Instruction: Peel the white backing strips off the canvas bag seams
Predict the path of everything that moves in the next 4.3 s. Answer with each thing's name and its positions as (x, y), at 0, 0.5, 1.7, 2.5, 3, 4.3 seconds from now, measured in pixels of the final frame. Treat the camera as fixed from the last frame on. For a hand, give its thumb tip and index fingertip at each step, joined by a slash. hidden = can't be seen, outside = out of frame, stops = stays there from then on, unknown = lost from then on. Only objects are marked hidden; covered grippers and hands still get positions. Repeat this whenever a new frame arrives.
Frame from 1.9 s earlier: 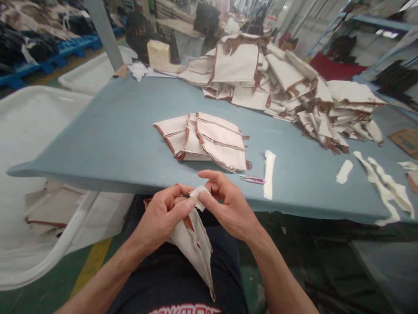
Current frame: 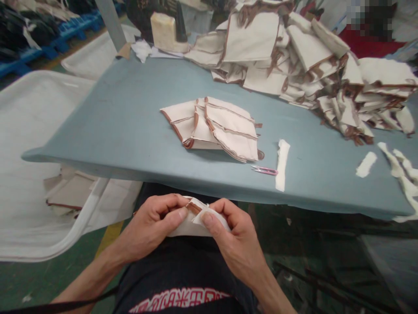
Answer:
cream canvas bag with brown lining: (193, 222) (188, 216) (183, 216) (178, 217) (176, 223) (186, 225)
left hand: (189, 211)/(195, 220) (189, 204)/(201, 208) (186, 199)/(189, 205) (177, 207)/(181, 217) (179, 209)/(178, 227) (183, 204)/(194, 214)
right hand: (202, 214)/(207, 227) (199, 201)/(205, 211) (192, 192)/(199, 202) (181, 203)/(191, 212) (181, 206)/(199, 216) (188, 215)/(216, 215)

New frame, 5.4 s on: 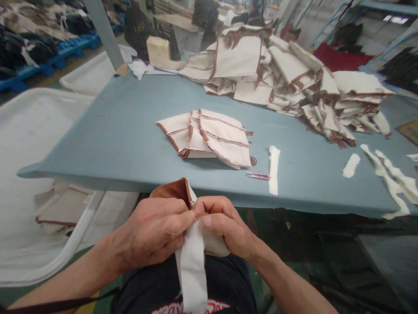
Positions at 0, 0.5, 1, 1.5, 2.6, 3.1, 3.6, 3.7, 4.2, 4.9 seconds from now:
cream canvas bag with brown lining: (191, 229) (190, 232) (188, 232) (184, 237) (183, 231) (180, 234) (181, 235) (179, 235) (180, 239) (179, 241)
left hand: (180, 225)/(203, 227) (178, 217)/(186, 234) (198, 227)/(179, 238) (192, 248)/(166, 265) (200, 245)/(203, 264) (196, 260)/(191, 263) (196, 261)/(188, 272) (197, 262)/(184, 269) (196, 243)/(193, 256) (197, 249)/(193, 258)
right hand: (194, 225)/(201, 229) (206, 228)/(205, 240) (200, 227)/(197, 236) (195, 251)/(192, 256) (179, 242)/(190, 231) (157, 249)/(202, 230) (154, 288)/(201, 233) (160, 282)/(199, 226) (184, 230)/(193, 228) (195, 239)/(207, 246)

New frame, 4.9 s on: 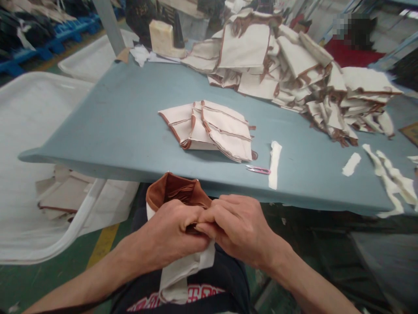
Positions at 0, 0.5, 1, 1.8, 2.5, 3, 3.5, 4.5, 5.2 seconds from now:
cream canvas bag with brown lining: (180, 225) (184, 227) (186, 225) (180, 219) (179, 216) (148, 224) (172, 229) (191, 223) (212, 236)
left hand: (197, 234)/(193, 242) (201, 254)/(214, 248) (200, 251)/(216, 201) (194, 204)/(209, 210) (178, 197)/(186, 191) (108, 170)/(132, 198) (163, 176)/(150, 202) (152, 207)/(123, 233) (175, 180)/(142, 198)
right hand: (197, 222)/(207, 231) (203, 232)/(207, 240) (238, 235)/(240, 258) (250, 216)/(253, 224) (221, 190)/(216, 197) (161, 215)/(176, 197) (202, 196)/(218, 200) (214, 215)/(236, 197) (250, 190)/(263, 190)

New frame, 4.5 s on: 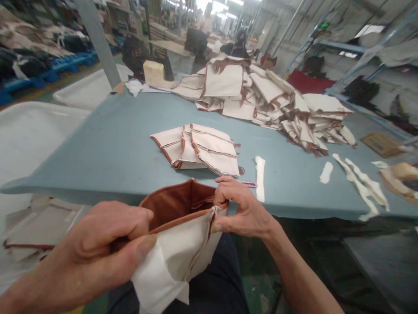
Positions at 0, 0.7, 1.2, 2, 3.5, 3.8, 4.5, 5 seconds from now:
cream canvas bag with brown lining: (183, 242) (200, 253) (184, 248) (196, 250) (178, 261) (175, 261) (175, 259) (190, 253)
left hand: (147, 230)/(120, 259) (167, 204)/(138, 222) (149, 179)/(154, 221) (204, 218)/(200, 222) (184, 220)/(177, 233) (180, 222)/(176, 231) (173, 214)/(168, 232) (185, 216)/(186, 231)
right hand: (203, 232)/(224, 214) (230, 208)/(245, 205) (216, 207)/(227, 214) (203, 216)/(220, 218) (190, 219)/(199, 227) (183, 226)/(199, 229) (188, 226)/(195, 230) (195, 233)/(211, 228)

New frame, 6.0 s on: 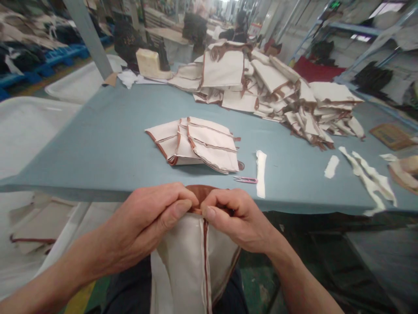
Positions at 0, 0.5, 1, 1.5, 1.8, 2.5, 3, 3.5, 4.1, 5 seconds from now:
cream canvas bag with brown lining: (193, 253) (180, 254) (168, 258) (172, 260) (173, 264) (201, 276) (190, 266) (189, 274) (175, 282) (196, 265)
left hand: (184, 205)/(191, 216) (182, 209)/(181, 225) (172, 209)/(164, 233) (176, 234)/(153, 252) (153, 236)/(127, 267) (199, 240)/(186, 241) (182, 226)/(187, 240) (194, 233)/(183, 253) (179, 244)/(171, 254) (172, 232)/(181, 237)
right hand: (198, 214)/(210, 227) (190, 210)/(202, 225) (188, 221)/(188, 232) (183, 243)/(197, 238) (196, 247)/(208, 224) (175, 282)/(224, 244) (185, 249)/(209, 238) (191, 237)/(214, 245) (171, 249)/(200, 250) (181, 230)/(199, 235)

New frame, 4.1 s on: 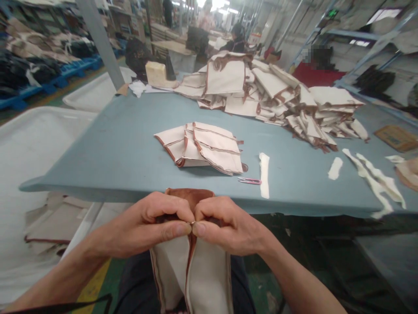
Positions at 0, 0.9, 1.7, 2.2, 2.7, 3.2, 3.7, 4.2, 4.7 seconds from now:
cream canvas bag with brown lining: (193, 260) (209, 250) (202, 249) (198, 241) (192, 237) (208, 240) (199, 242) (204, 244) (206, 243)
left hand: (196, 228)/(187, 240) (187, 222)/(194, 227) (207, 222)/(183, 242) (201, 231)/(184, 246) (170, 211)/(160, 229) (202, 232)/(198, 230) (204, 228)/(199, 237) (205, 227)/(207, 237) (201, 222)/(202, 235)
right hand: (188, 233)/(212, 237) (195, 218)/(210, 225) (208, 229)/(209, 242) (210, 236)/(204, 246) (215, 214)/(225, 212) (200, 224)/(212, 225) (204, 218)/(211, 219) (204, 236)/(215, 225) (208, 222)/(211, 222)

